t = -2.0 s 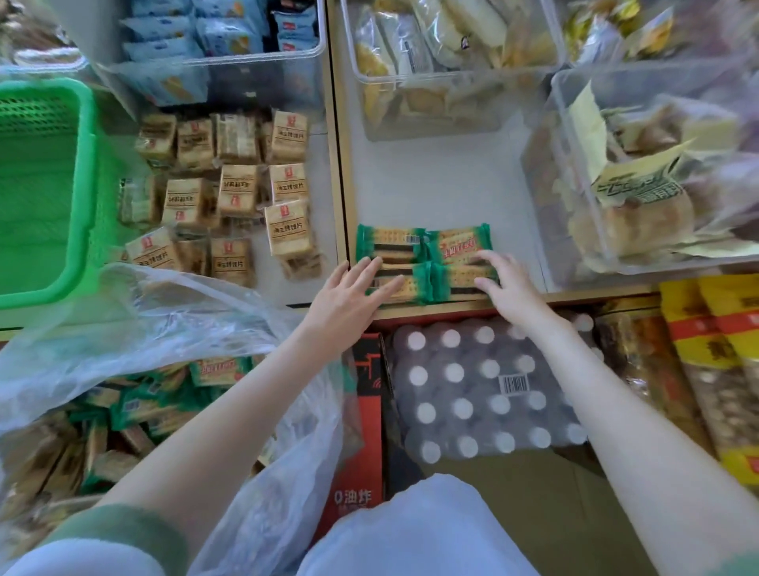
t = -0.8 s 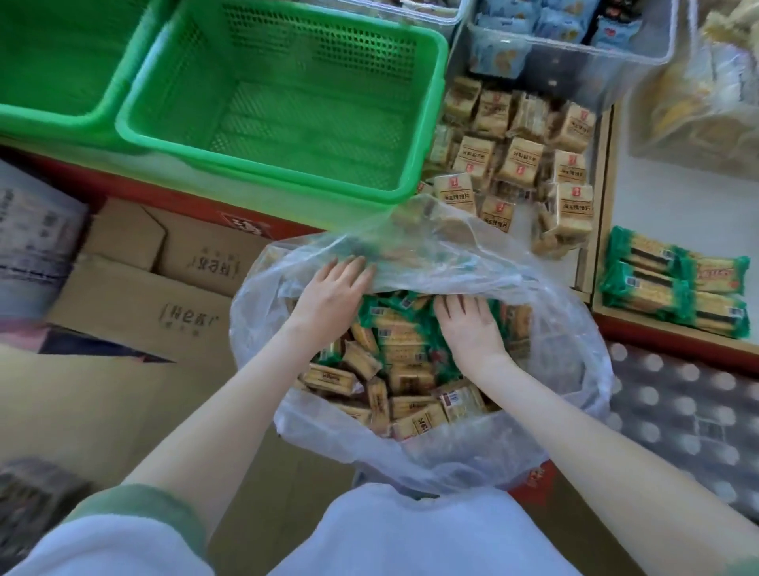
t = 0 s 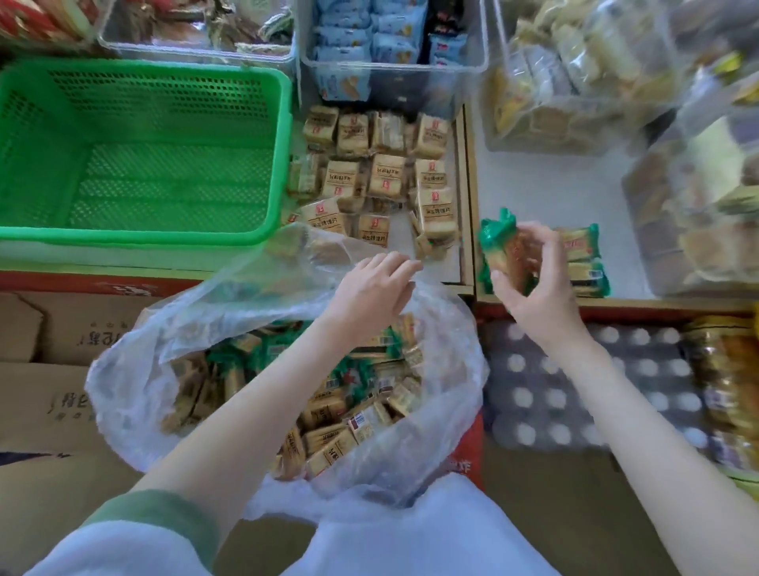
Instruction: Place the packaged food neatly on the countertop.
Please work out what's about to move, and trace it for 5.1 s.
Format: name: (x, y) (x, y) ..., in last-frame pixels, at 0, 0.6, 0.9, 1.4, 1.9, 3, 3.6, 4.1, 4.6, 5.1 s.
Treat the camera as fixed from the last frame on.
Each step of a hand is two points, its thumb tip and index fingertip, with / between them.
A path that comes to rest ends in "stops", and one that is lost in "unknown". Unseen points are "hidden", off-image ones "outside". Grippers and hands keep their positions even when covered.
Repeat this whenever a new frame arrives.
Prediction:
translucent plastic bag of snacks: (291, 380) (291, 380) (291, 380) (291, 380) (306, 379) (293, 376) (293, 376) (293, 376) (314, 381) (300, 380)
green-ended cracker packet: (506, 253) (627, 264) (620, 276) (627, 275) (627, 275) (627, 275) hidden hidden hidden hidden
green-ended cracker packet: hidden hidden hidden hidden hidden (487, 258) (621, 261) (633, 263) stops
green-ended cracker packet: hidden hidden hidden hidden hidden hidden hidden hidden (361, 333) (377, 298)
left hand: (408, 282)/(409, 270) (540, 289)/(561, 259) (531, 283)/(558, 252) (494, 285)/(506, 258) (287, 332)/(292, 293) (400, 254)/(402, 249) (525, 279)/(535, 246) (479, 265)/(476, 250) (247, 355)/(244, 311) (305, 308)/(309, 285)
right hand: (491, 274)/(514, 229) (630, 282)/(628, 246) (636, 288)/(611, 252) (590, 271)/(594, 230) (338, 355)/(318, 337) (474, 274)/(514, 222) (628, 276)/(632, 244) (539, 260)/(553, 214) (361, 364)/(343, 327) (363, 323)/(374, 272)

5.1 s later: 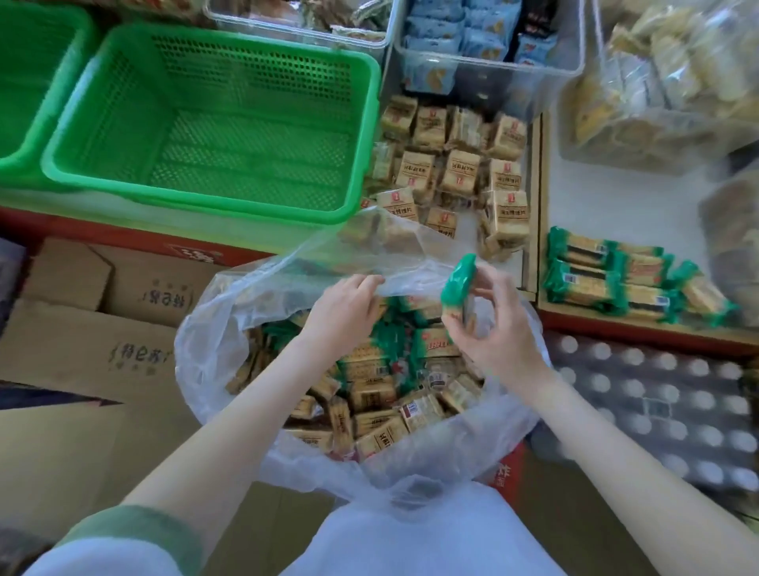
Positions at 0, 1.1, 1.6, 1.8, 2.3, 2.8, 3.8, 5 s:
translucent plastic bag of snacks: (362, 362) (411, 351) (365, 362) (365, 361) (364, 355) (369, 346) (376, 358) (327, 362)
green-ended cracker packet: (463, 291) (700, 291) stops
clear-wrapped tan biscuit packet: hidden hidden (383, 391) (365, 392) (370, 359) (475, 161) (458, 166) (458, 166)
green-ended cracker packet: hidden hidden hidden hidden hidden hidden (369, 310) (534, 284)
left hand: (375, 293)/(379, 271) (565, 282)/(545, 278) (356, 307)/(349, 280) (317, 320)/(329, 282) (334, 295)/(340, 265) (386, 194)/(368, 158) (306, 308)/(305, 277) (513, 289)/(523, 260)
right hand: (444, 314)/(462, 265) (662, 278)/(684, 239) (401, 345)/(387, 316) (376, 392)/(359, 365) (396, 366)/(377, 345) (475, 165)/(483, 157) (383, 357)/(362, 315) (535, 292)/(534, 268)

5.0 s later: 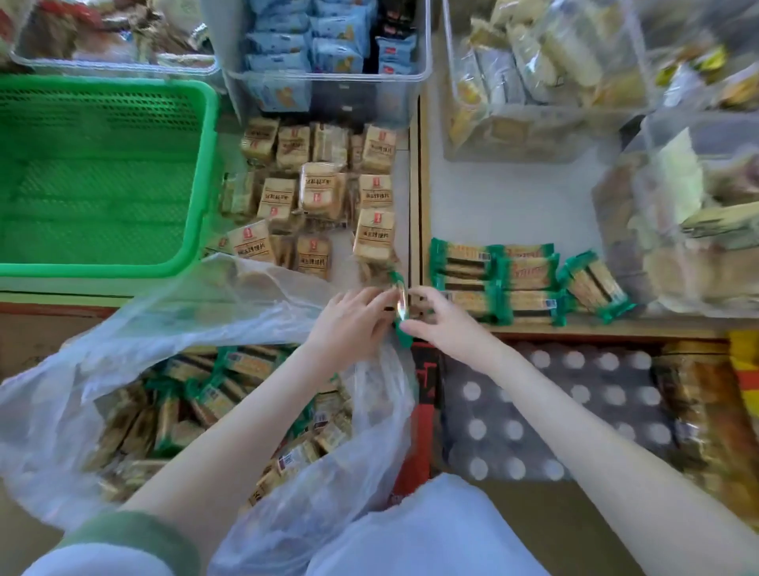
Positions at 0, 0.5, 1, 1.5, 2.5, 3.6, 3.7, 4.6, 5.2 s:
translucent plastic bag of snacks: (219, 416) (219, 416) (219, 416) (219, 416) (244, 407) (222, 420) (222, 420) (256, 413) (215, 409)
green-ended cracker packet: (403, 309) (444, 277) (513, 251) (503, 231) stops
green-ended cracker packet: hidden hidden hidden hidden (229, 376) (535, 290) (542, 305) stops
green-ended cracker packet: hidden hidden hidden hidden hidden hidden hidden (269, 389) (441, 284)
left hand: (384, 316)/(395, 283) (387, 282)/(402, 251) (463, 310)/(468, 264) (344, 290)/(351, 276) (179, 373)/(187, 334) (399, 323)/(390, 309) (384, 329)/(376, 316) (138, 415)/(145, 368) (317, 336)/(333, 306)
right hand: (398, 320)/(406, 289) (440, 293)/(441, 268) (525, 273)/(512, 230) (381, 314)/(372, 273) (250, 402)/(219, 362) (513, 310)/(516, 266) (475, 314)/(473, 269) (283, 428)/(253, 387) (415, 318)/(446, 273)

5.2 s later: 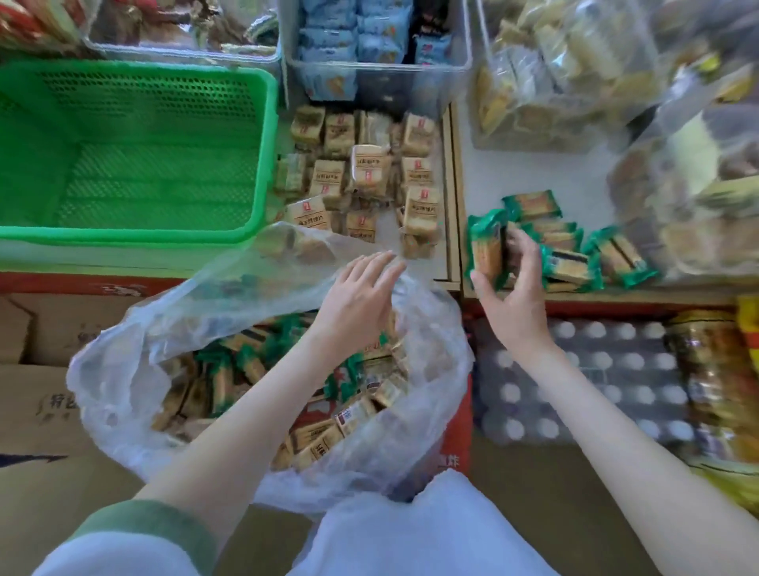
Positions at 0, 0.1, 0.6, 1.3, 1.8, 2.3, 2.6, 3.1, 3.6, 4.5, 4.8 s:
translucent plastic bag of snacks: (273, 374) (273, 374) (273, 374) (307, 371) (283, 369) (283, 366) (283, 366) (286, 371) (291, 370) (268, 383) (281, 380)
green-ended cracker packet: (487, 249) (528, 246) (562, 255) (575, 261) stops
green-ended cracker packet: hidden hidden hidden (319, 333) (334, 308) (499, 251) (496, 255) (496, 255) (496, 255) hidden hidden
green-ended cracker packet: hidden hidden hidden hidden hidden hidden hidden hidden (352, 347) (501, 251) (509, 256)
left hand: (378, 295)/(393, 267) (418, 287)/(429, 263) (463, 284)/(455, 280) (211, 370)/(226, 329) (266, 322)/(287, 288) (422, 282)/(437, 263) (410, 279)/(401, 272) (259, 339)/(268, 299) (220, 358)/(228, 319) (360, 322)/(369, 287) (319, 318)/(331, 279)
right hand: (474, 272)/(504, 230) (520, 267)/(546, 228) (552, 279)/(556, 234) (328, 368)/(306, 321) (346, 325)/(331, 286) (513, 267)/(494, 234) (488, 266)/(486, 223) (367, 378)/(343, 352) (369, 373)/(343, 353) (483, 263)/(479, 226) (431, 275)/(433, 225)

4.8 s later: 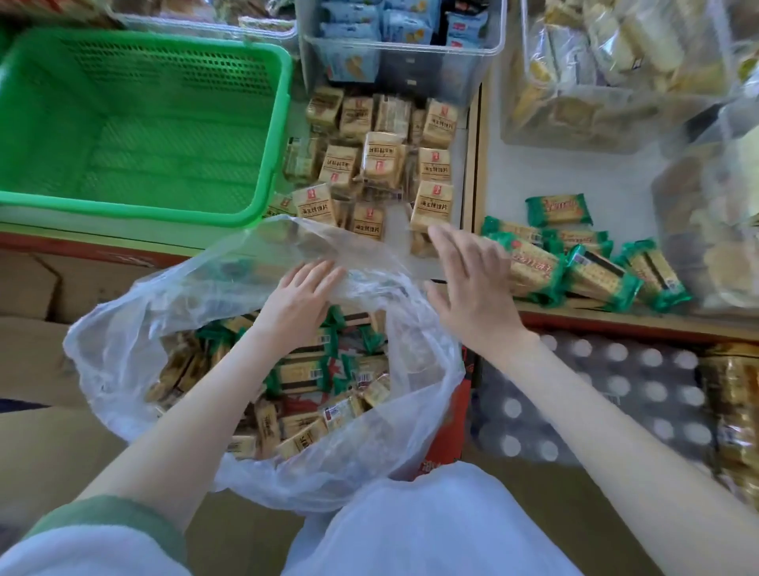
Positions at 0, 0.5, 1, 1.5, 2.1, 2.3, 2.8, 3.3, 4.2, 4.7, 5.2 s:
translucent plastic bag of snacks: (273, 368) (318, 362) (276, 357) (269, 361) (269, 361) (274, 360) (287, 366) (269, 367) (277, 369) (275, 365) (268, 370)
green-ended cracker packet: (299, 375) (309, 370) (392, 284) (593, 267) (606, 269) stops
clear-wrapped tan biscuit packet: hidden hidden hidden hidden hidden hidden (397, 360) (339, 259) (363, 219) stops
clear-wrapped tan biscuit packet: hidden hidden hidden hidden hidden hidden (345, 416) (345, 416) (345, 416) (336, 414) (316, 361)
left hand: (317, 309)/(333, 271) (206, 354)/(218, 314) (292, 300)/(320, 273) (466, 286)/(492, 261) (386, 292)/(395, 273) (302, 329)/(312, 303) (214, 333)/(237, 281) (254, 294)/(252, 241) (272, 300)/(279, 265) (260, 339)/(271, 300) (270, 322)/(286, 283)
right hand: (431, 280)/(437, 227) (307, 384)/(279, 353) (381, 311)/(392, 257) (598, 280)/(615, 235) (434, 313)/(435, 263) (347, 383)/(335, 342) (377, 403)/(372, 373) (312, 276)/(324, 226) (321, 298)/(315, 272) (314, 423)/(333, 376) (309, 372)/(309, 329)

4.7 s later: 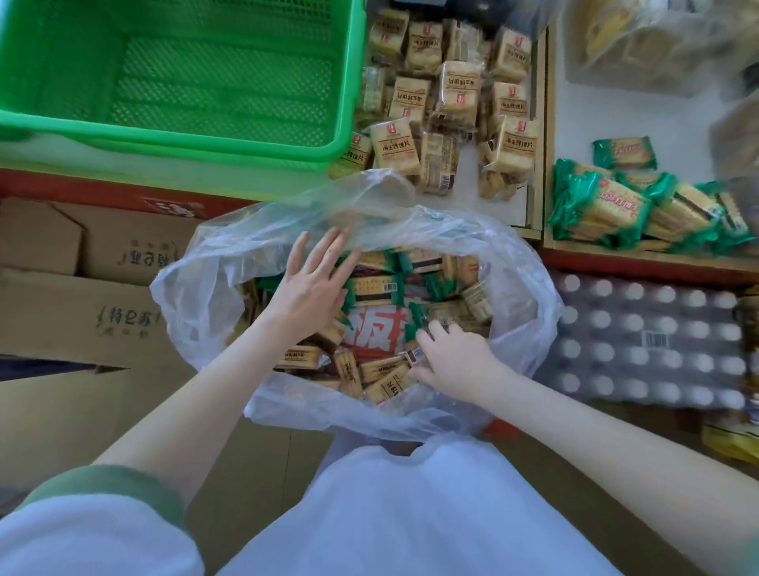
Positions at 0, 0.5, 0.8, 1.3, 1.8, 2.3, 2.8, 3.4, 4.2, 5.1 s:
translucent plastic bag of snacks: (356, 311) (353, 315) (359, 314) (359, 314) (359, 314) (359, 314) (359, 314) (359, 314) (359, 314) (379, 316)
clear-wrapped tan biscuit packet: (420, 357) (418, 301) (512, 167) (473, 158) (474, 156) (477, 161) (477, 161) hidden hidden hidden
clear-wrapped tan biscuit packet: hidden hidden (446, 318) (446, 318) (446, 318) (438, 316) (429, 314) (477, 129) (466, 149) (479, 157)
left hand: (336, 286)/(350, 244) (349, 267)/(371, 224) (379, 214)/(389, 154) (384, 195)/(384, 136) (385, 196)/(388, 141) (365, 262)/(379, 214) (359, 269)/(375, 222) (368, 208)/(377, 153) (359, 201)/(372, 147) (275, 284)/(294, 246)
right hand: (405, 365)/(414, 320) (415, 311)/(411, 268) (500, 170)/(542, 132) (455, 165)/(470, 143) (468, 170)/(481, 137) (436, 319)/(405, 284) (431, 316)/(406, 281) (481, 104)/(514, 99) (474, 177)/(470, 123) (384, 309)/(376, 267)

